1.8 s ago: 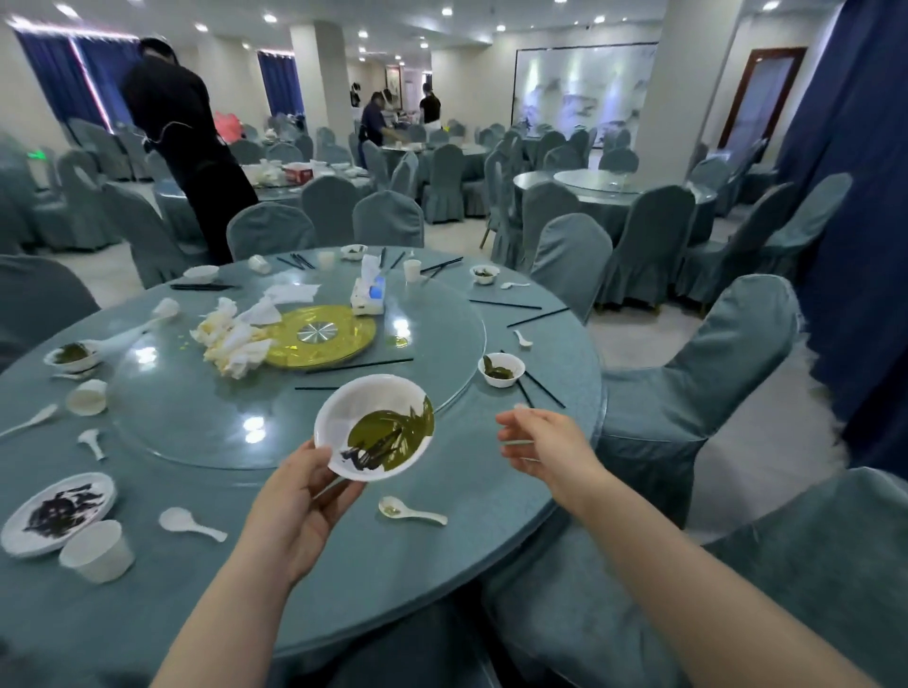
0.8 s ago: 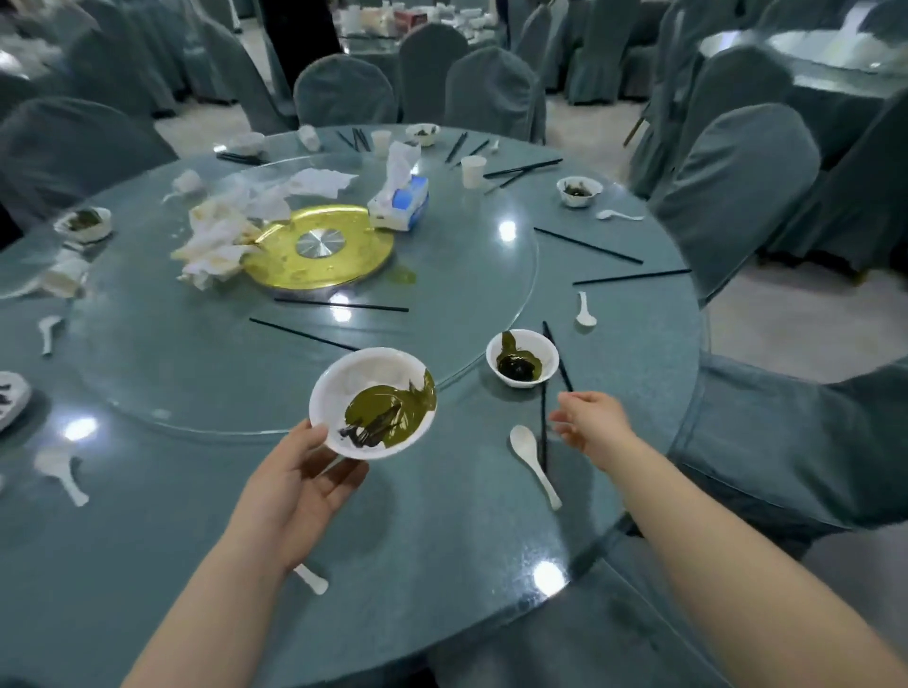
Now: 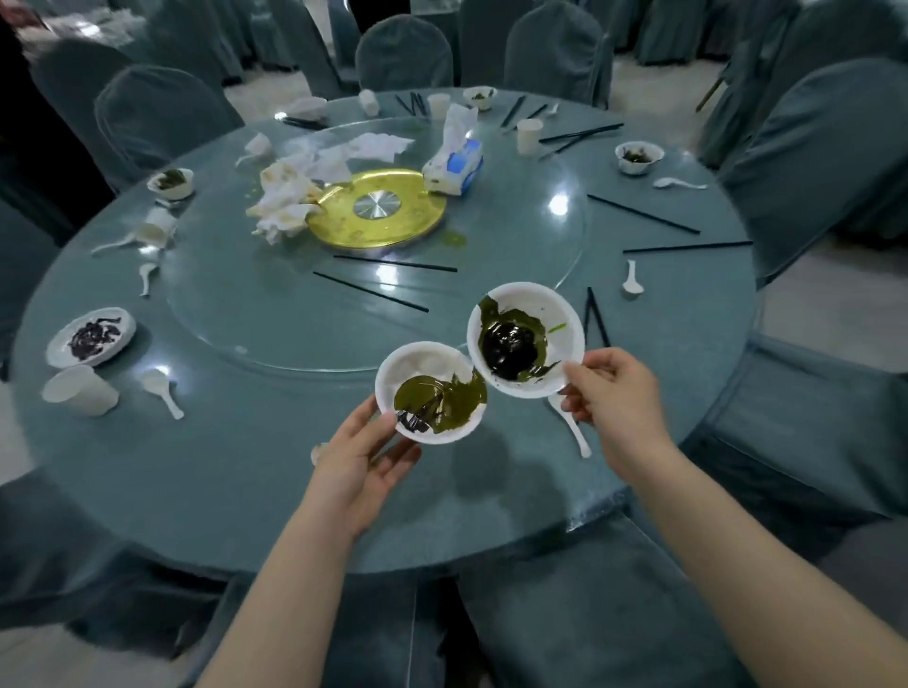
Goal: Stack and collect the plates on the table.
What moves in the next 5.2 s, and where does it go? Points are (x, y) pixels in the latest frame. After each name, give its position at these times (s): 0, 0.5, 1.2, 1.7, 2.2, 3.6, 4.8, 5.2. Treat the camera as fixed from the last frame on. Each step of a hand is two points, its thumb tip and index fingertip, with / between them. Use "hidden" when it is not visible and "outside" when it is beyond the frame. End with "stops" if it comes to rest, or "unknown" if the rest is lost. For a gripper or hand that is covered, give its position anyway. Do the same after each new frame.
white bowl with black and green sauce: (525, 339) (601, 490) outside outside outside outside outside (862, 100)
left hand: (398, 416)/(394, 392) (533, 517)/(545, 484) outside outside outside outside outside (895, 102)/(879, 106)
right hand: (566, 366)/(575, 367) (686, 507)/(688, 509) outside outside outside outside outside (834, 64)/(832, 69)

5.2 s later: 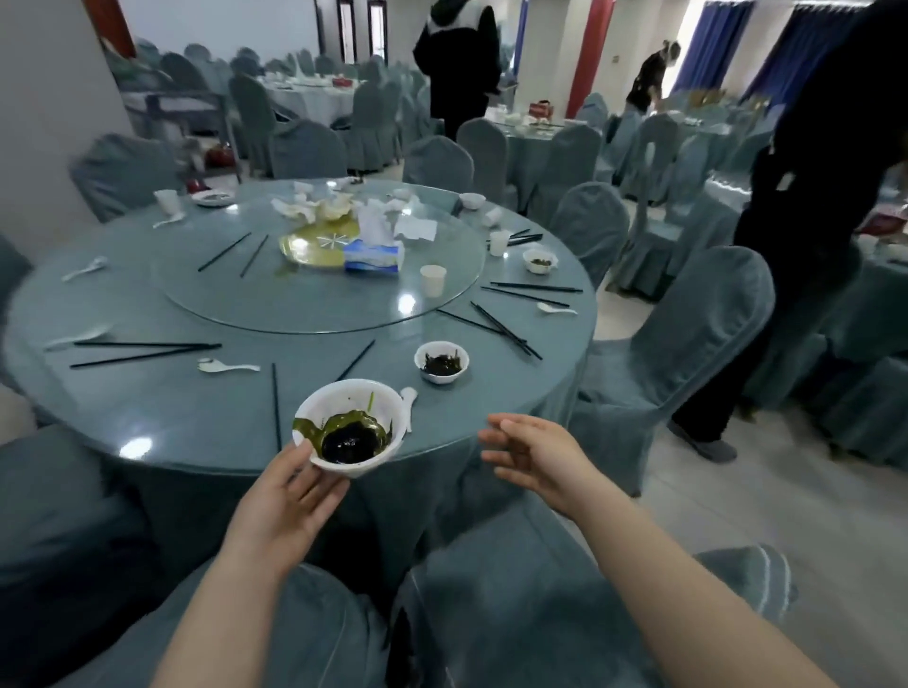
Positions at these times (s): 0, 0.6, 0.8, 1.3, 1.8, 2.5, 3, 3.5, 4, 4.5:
white bowl with black and green sauce: (350, 426) (318, 370) (318, 373) (387, 363) (569, 404) hidden hidden hidden hidden hidden
white bowl with thick dark sauce: (441, 362) (441, 362) (443, 361) (461, 340) (580, 380) outside outside (822, 314) (667, 273) (573, 264)
left hand: (313, 443)/(323, 438) (293, 380)/(301, 379) (293, 384)/(300, 382) (366, 371)/(363, 364) (552, 393)/(546, 386) outside outside/(901, 398) (828, 311)/(819, 309) (673, 277)/(675, 275) (576, 268)/(576, 267)
right hand: (502, 423)/(489, 421) (444, 369)/(446, 380) (448, 377)/(448, 383) (481, 354)/(480, 354) (619, 387)/(614, 386) outside outside (886, 304)/(873, 307) (711, 267)/(705, 269) (620, 258)/(615, 260)

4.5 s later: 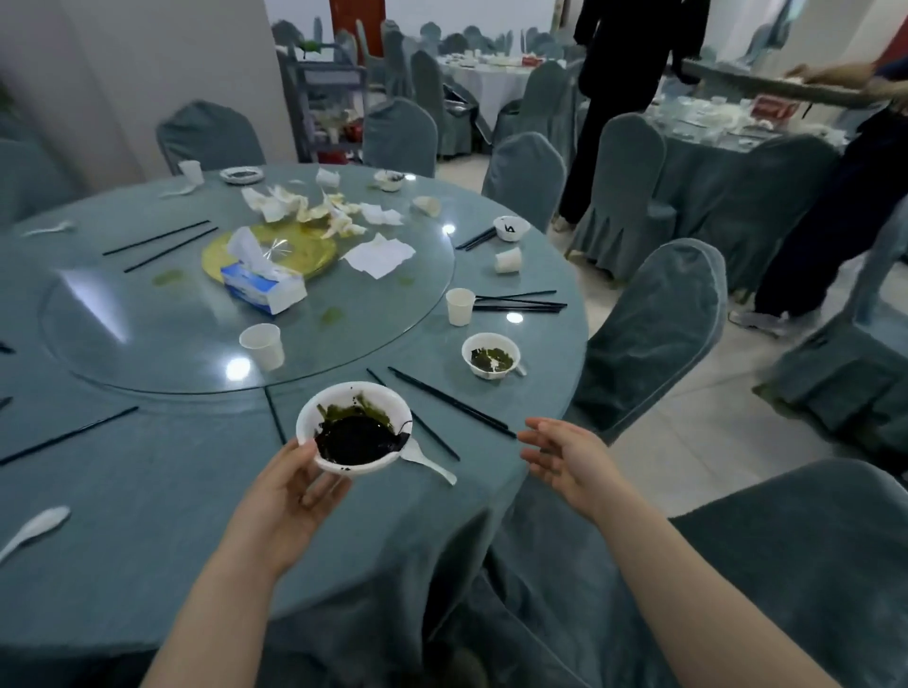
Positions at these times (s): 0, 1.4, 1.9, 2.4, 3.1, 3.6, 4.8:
white bowl with thick dark sauce: (355, 426) (455, 397) hidden hidden hidden hidden hidden
white bowl with green smears: (491, 355) (493, 364) (744, 427) outside outside (803, 316) (612, 194)
left hand: (319, 444)/(327, 440) (436, 388)/(432, 366) (705, 401)/(725, 413) outside outside (802, 322)/(802, 308) (625, 191)/(614, 196)
right hand: (538, 427)/(525, 426) (531, 381)/(528, 383) (786, 457)/(776, 444) outside outside outside/(898, 331) (668, 168)/(661, 173)

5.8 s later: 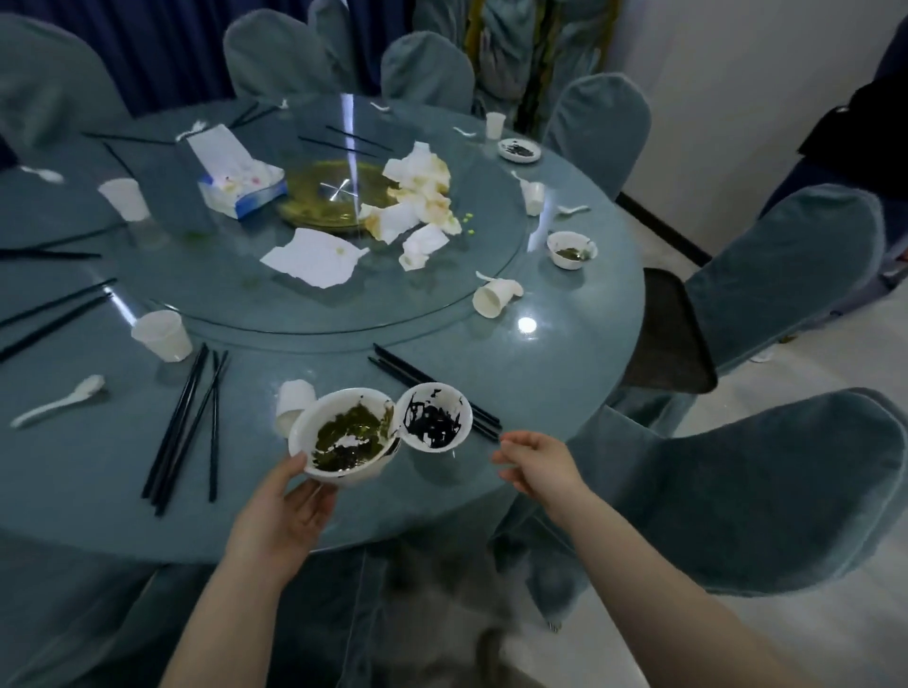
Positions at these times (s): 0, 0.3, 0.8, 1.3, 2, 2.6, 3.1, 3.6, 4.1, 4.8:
white bowl with green smears: (345, 436) (327, 442) (398, 414) (546, 419) hidden hidden hidden hidden hidden hidden
white bowl with black streaks: (433, 417) (434, 417) (465, 373) (557, 386) (700, 339) (807, 316) (674, 293) (621, 302) (640, 324) hidden
white bowl with green-brown sauce: (570, 250) (570, 250) (570, 250) (570, 250) (570, 250) (570, 250) (570, 250) (570, 250) (580, 260) (686, 290)
left hand: (311, 455)/(314, 453) (296, 463)/(301, 459) (372, 426)/(361, 410) (529, 407)/(519, 387) (718, 333)/(693, 320) (820, 328)/(812, 308) (697, 303)/(687, 290) (656, 302)/(629, 300) (676, 329)/(654, 324) (720, 301)/(698, 296)
right hand: (504, 444)/(500, 440) (463, 430)/(467, 436) (500, 390)/(500, 389) (607, 389)/(605, 389) (745, 340)/(736, 343) (870, 291)/(847, 304) (742, 260)/(731, 271) (616, 255)/(621, 264) (603, 266)/(608, 269) (700, 279)/(685, 276)

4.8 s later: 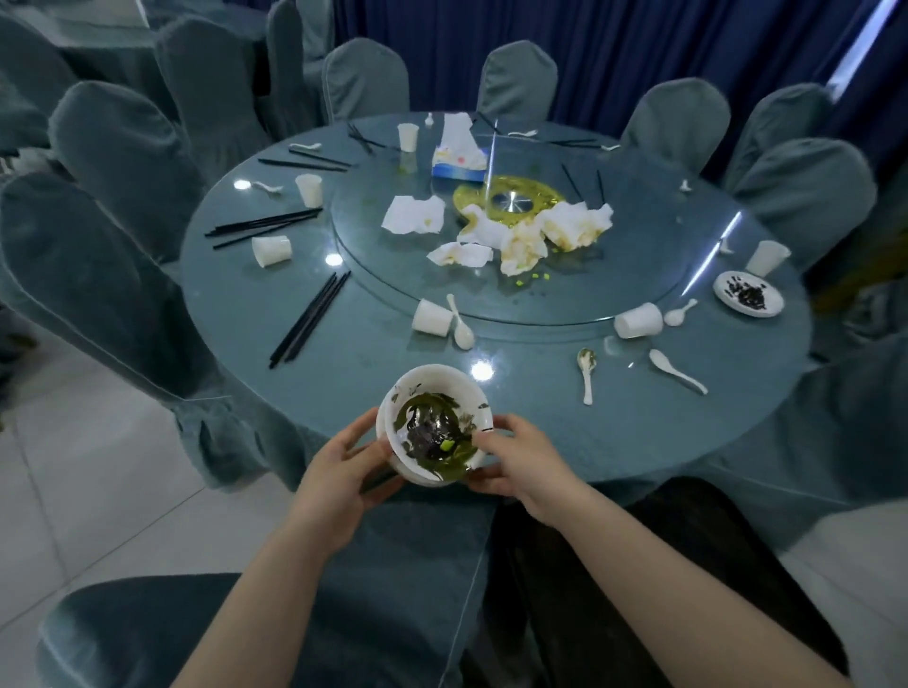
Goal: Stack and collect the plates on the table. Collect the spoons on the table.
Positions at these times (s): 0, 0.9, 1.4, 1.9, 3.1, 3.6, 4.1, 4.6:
white bowl with green-brown sauce: (437, 423) outside outside outside outside (793, 343) (758, 321) (758, 321)
left hand: (396, 438)/(395, 411) outside outside outside outside (823, 436)/(814, 420) (811, 415)/(798, 404) (851, 431)/(841, 412)
right hand: (470, 438)/(473, 425) outside outside outside outside (811, 347)/(806, 349) (781, 324)/(784, 345) (826, 343)/(828, 348)

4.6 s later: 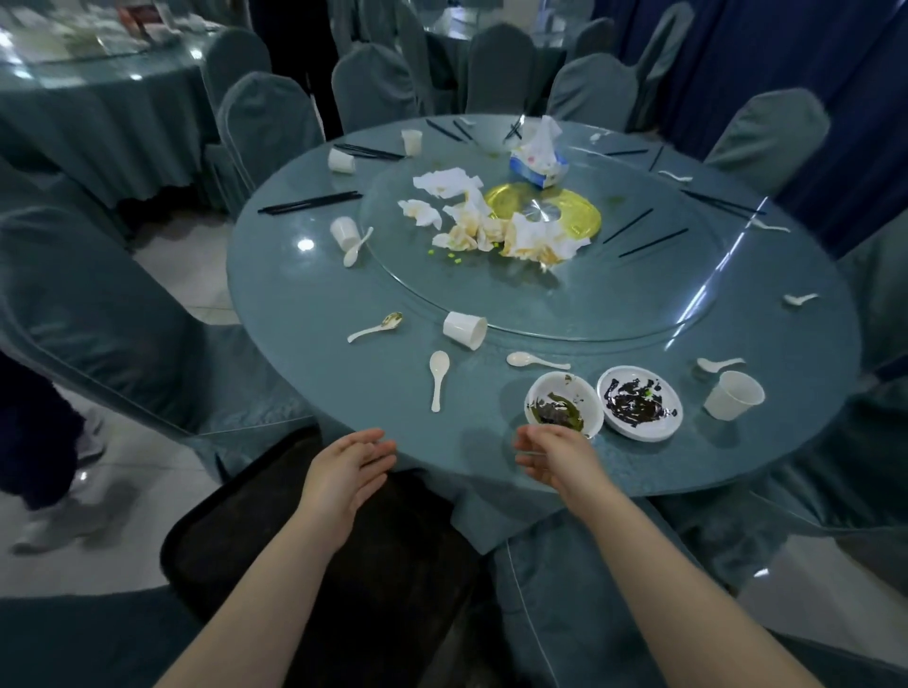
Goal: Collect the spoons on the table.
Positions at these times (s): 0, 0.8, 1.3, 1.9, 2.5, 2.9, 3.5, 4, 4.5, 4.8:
white spoon with green sauce: (377, 328) (377, 328) (377, 328) (377, 328) (377, 328) (377, 328) (347, 334) (316, 434) (442, 484) (615, 476)
white spoon: (535, 360) (525, 360) (494, 369) (435, 397) (379, 359) (350, 352) (274, 363) hidden hidden hidden
white spoon: (438, 377) (438, 377) (438, 377) (438, 377) (380, 359) (351, 349) (274, 359) hidden hidden hidden
left hand: (368, 451)/(382, 433) (384, 376)/(392, 365) (374, 388)/(383, 378) (337, 407)/(345, 395) (373, 364)/(383, 365) (341, 364)/(351, 364) (265, 371)/(286, 379) (300, 455)/(317, 482) (410, 517)/(437, 508) (591, 513)/(602, 499)
right hand: (528, 431)/(517, 433) (519, 354)/(518, 346) (473, 338)/(466, 344) (435, 360)/(433, 364) (384, 341)/(378, 336) (393, 323)/(399, 328) (361, 308)/(359, 304) (330, 421)/(329, 412) (519, 485)/(514, 495) (837, 583)/(836, 582)

